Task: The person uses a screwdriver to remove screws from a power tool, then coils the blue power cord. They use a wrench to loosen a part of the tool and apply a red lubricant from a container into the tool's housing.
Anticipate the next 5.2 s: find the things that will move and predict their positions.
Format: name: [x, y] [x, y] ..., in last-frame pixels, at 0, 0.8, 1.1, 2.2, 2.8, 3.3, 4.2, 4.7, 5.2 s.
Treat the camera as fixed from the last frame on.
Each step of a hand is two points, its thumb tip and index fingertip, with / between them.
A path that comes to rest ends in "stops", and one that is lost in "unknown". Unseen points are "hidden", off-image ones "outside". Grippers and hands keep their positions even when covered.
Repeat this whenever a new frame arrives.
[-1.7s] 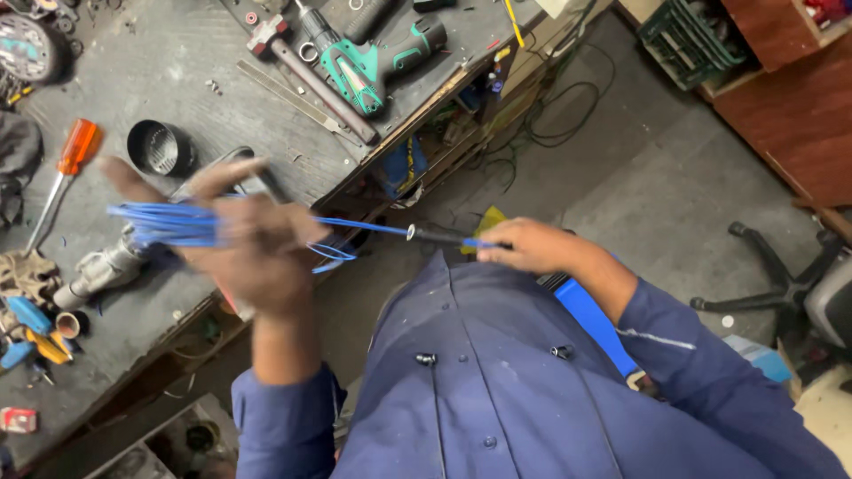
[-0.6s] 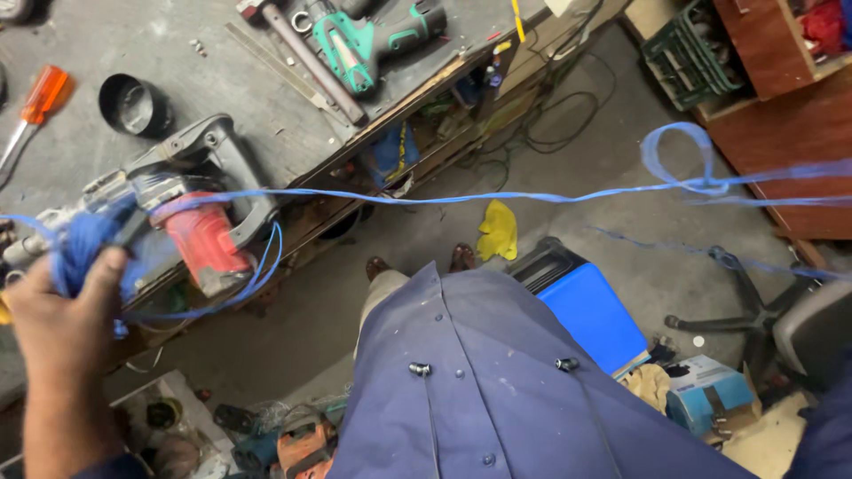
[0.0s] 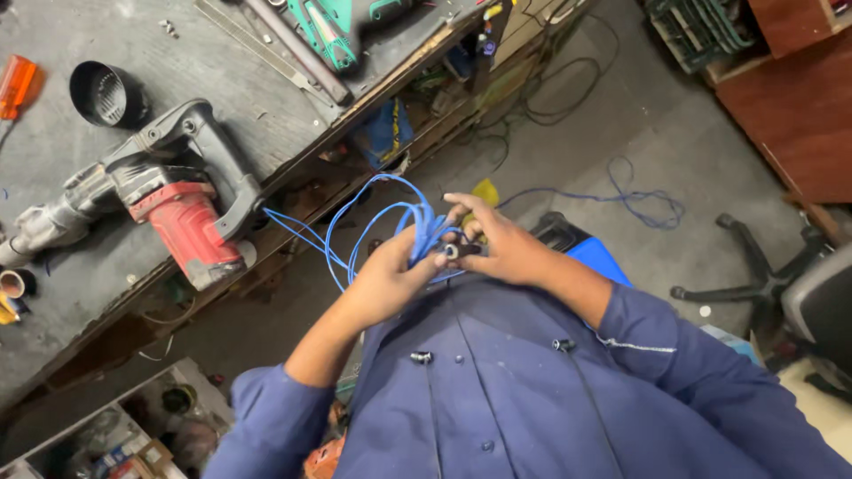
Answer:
blue power cord: [399, 237] [263, 252] [383, 251] [227, 241] [350, 221] [286, 222] [269, 296] [243, 291] [363, 249]
black cord guard sleeve: [462, 250] [490, 254] [559, 182] [550, 206] [542, 189] [545, 232] hidden hidden hidden
left hand: [446, 256]/[453, 232] [366, 232]/[370, 216] [413, 264]/[403, 290] [279, 217]/[296, 185] [340, 251]/[346, 246] [373, 202]/[379, 170] [319, 321]/[301, 316] [280, 304]/[279, 295] [383, 283]/[385, 270]
right hand: [452, 262]/[439, 200] [494, 272]/[494, 257] [558, 192]/[557, 179] [553, 211]/[542, 204] [541, 193]/[529, 186] [541, 242]/[544, 249] unknown

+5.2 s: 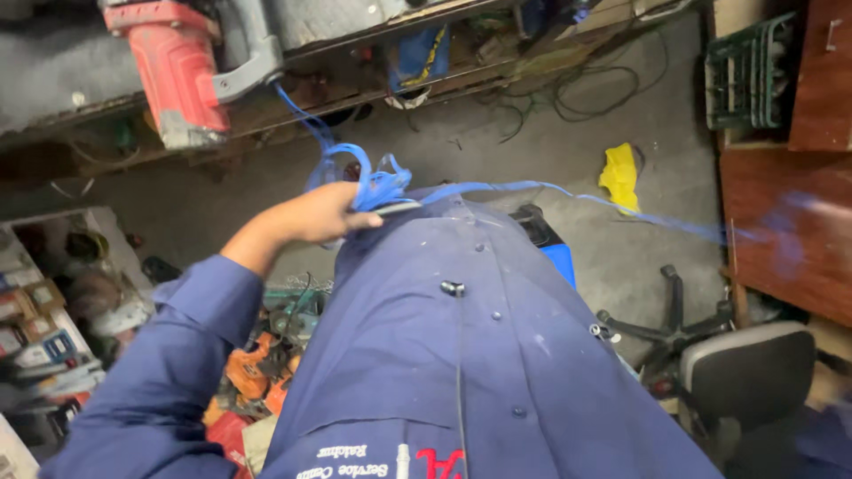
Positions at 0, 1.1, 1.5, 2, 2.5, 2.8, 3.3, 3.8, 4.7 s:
blue power cord: [366, 184] [331, 109] [340, 117] [471, 217] [295, 186] [292, 122] [410, 175] [342, 181] outside
black cord guard sleeve: hidden [519, 216] [607, 195] [587, 179] [712, 213] [552, 230] [611, 172] [496, 258] [425, 333]
left hand: [370, 225]/[375, 211] [421, 166]/[440, 151] [220, 92]/[264, 121] [485, 226]/[468, 239] [229, 176]/[256, 202] [393, 172]/[413, 159] [365, 174]/[353, 207] [419, 253]/[425, 254] outside
right hand: [745, 224]/[788, 188] [521, 231]/[526, 221] [598, 196]/[600, 185] [588, 185]/[597, 175] [709, 218]/[715, 216] [571, 231]/[556, 218] [619, 178]/[625, 176] [500, 270]/[495, 252] [426, 348]/[428, 328]

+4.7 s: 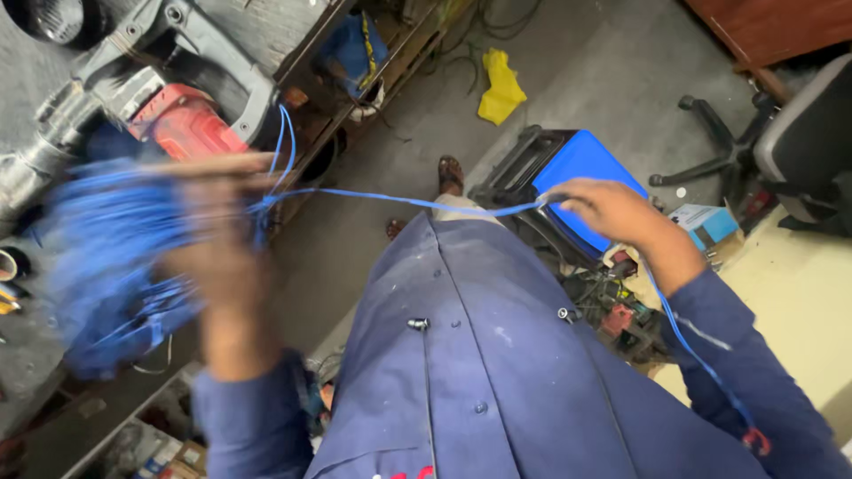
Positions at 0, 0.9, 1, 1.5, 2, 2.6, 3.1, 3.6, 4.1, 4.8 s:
blue power cord: [120, 259] [294, 173] [373, 173] [457, 146] [520, 40] [476, 71] [429, 102] [370, 146] [325, 151] [341, 124]
black cord guard sleeve: [555, 198] [493, 210] [477, 224] [512, 161] [635, 19] [561, 63] [532, 80] hidden hidden hidden
left hand: [190, 195]/[215, 186] [376, 207]/[360, 137] [455, 218]/[451, 161] [508, 200]/[505, 172] [559, 94]/[550, 85] [517, 112]/[499, 88] [479, 104]/[458, 105] [411, 157]/[396, 147] [359, 182]/[347, 163] [325, 123]/[323, 104]
right hand: [565, 208]/[554, 194] [512, 217]/[502, 195] [495, 222]/[490, 203] [519, 170]/[514, 146] [662, 17]/[611, 42] unknown

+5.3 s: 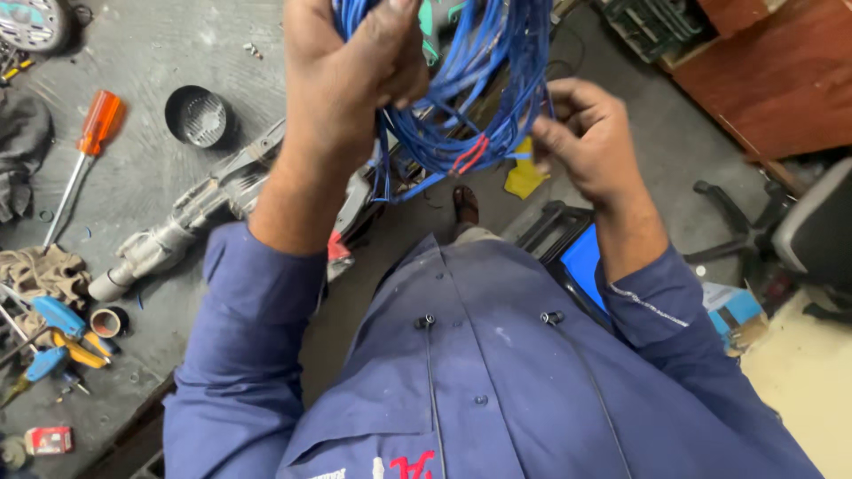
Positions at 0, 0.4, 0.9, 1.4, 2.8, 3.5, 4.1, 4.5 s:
blue power cord: [459, 87] outside outside [452, 39] [323, 30] [310, 47] [327, 54] [329, 53]
red and grey demolition hammer: [226, 197] [226, 197] [226, 197] [226, 197] [226, 197] [226, 197] [278, 174] [279, 172]
left hand: outside/[394, 39] outside outside outside outside [319, 76]/[278, 40] [363, 102]/[306, 103] [356, 96]/[334, 124]
right hand: [533, 124]/[529, 99] outside outside outside outside outside outside outside

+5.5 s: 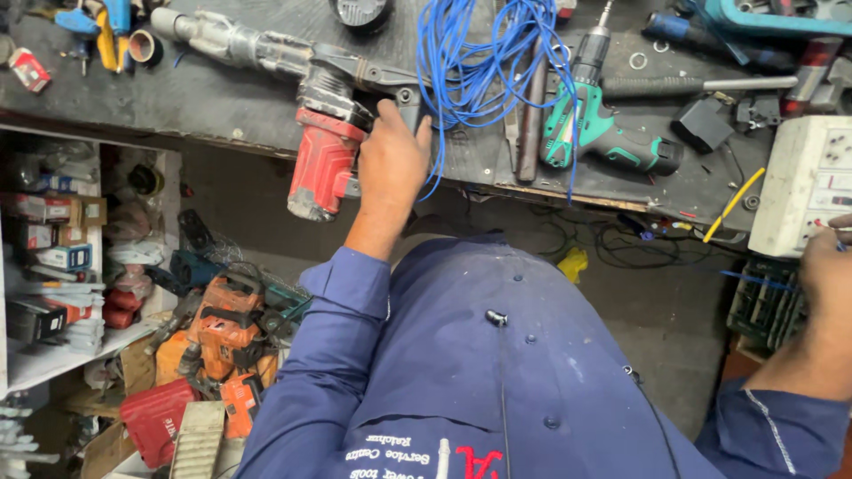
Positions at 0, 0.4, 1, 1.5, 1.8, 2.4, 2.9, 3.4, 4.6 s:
blue power cord: [486, 60] [493, 51] [474, 46] stops
red and grey demolition hammer: [330, 96] [321, 95] [289, 91] [246, 73] [268, 78] [220, 115] [159, 171] [201, 209] [307, 220]
left hand: [430, 119]/[393, 115] [427, 123]/[384, 115] [335, 179]/[332, 167] [220, 183]/[212, 158] [167, 162]/[171, 152] [177, 112]/[219, 135] [133, 110]/[171, 117] [135, 153]/[167, 156] [215, 164]/[247, 179]
right hand: [829, 225]/[832, 219] [825, 220]/[825, 205] [565, 208]/[580, 193] [333, 119]/[373, 78] [346, 110]/[384, 92] [316, 165]/[329, 160] [268, 270]/[274, 246] [317, 274]/[314, 245] [456, 317]/[466, 233]

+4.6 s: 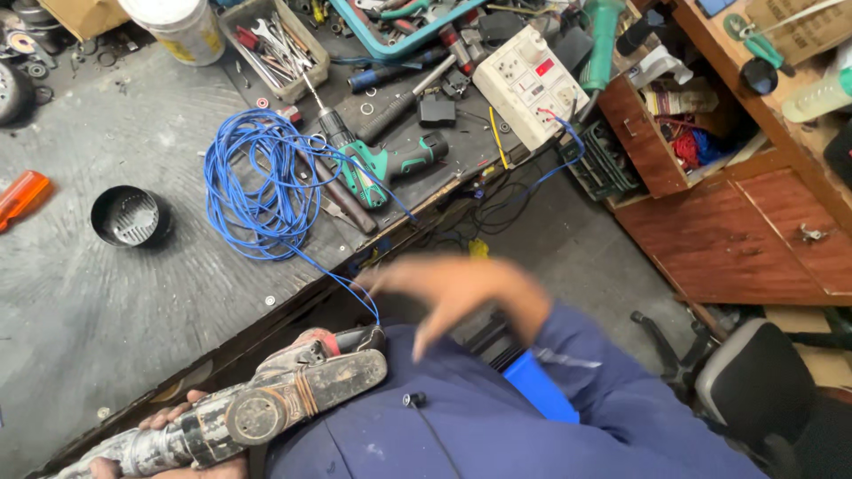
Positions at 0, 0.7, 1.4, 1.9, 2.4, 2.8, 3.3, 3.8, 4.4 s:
red and grey demolition hammer: [240, 415] [237, 425] [232, 429] [181, 433] outside outside outside outside outside
left hand: [99, 455]/[146, 437] [96, 472]/[144, 440] [92, 475]/[144, 448] [45, 478]/[90, 441] outside outside outside outside outside
right hand: [423, 353]/[371, 290] [556, 109]/[564, 103] [502, 130]/[515, 98] [334, 397]/[298, 376] outside outside outside outside outside

